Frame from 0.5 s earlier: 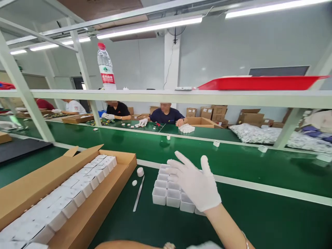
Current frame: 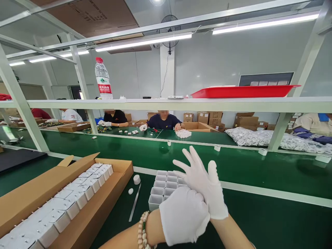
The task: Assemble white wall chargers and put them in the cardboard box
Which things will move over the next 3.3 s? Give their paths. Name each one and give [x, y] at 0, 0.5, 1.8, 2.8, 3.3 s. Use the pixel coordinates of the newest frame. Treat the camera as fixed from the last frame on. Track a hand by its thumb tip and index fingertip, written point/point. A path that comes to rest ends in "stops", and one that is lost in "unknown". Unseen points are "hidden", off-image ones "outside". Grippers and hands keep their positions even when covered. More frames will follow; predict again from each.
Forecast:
right hand: [213, 158]/[192, 146] [206, 159]/[187, 153] [177, 178]/[177, 159] [166, 196]/[163, 197] [179, 180]/[175, 172]

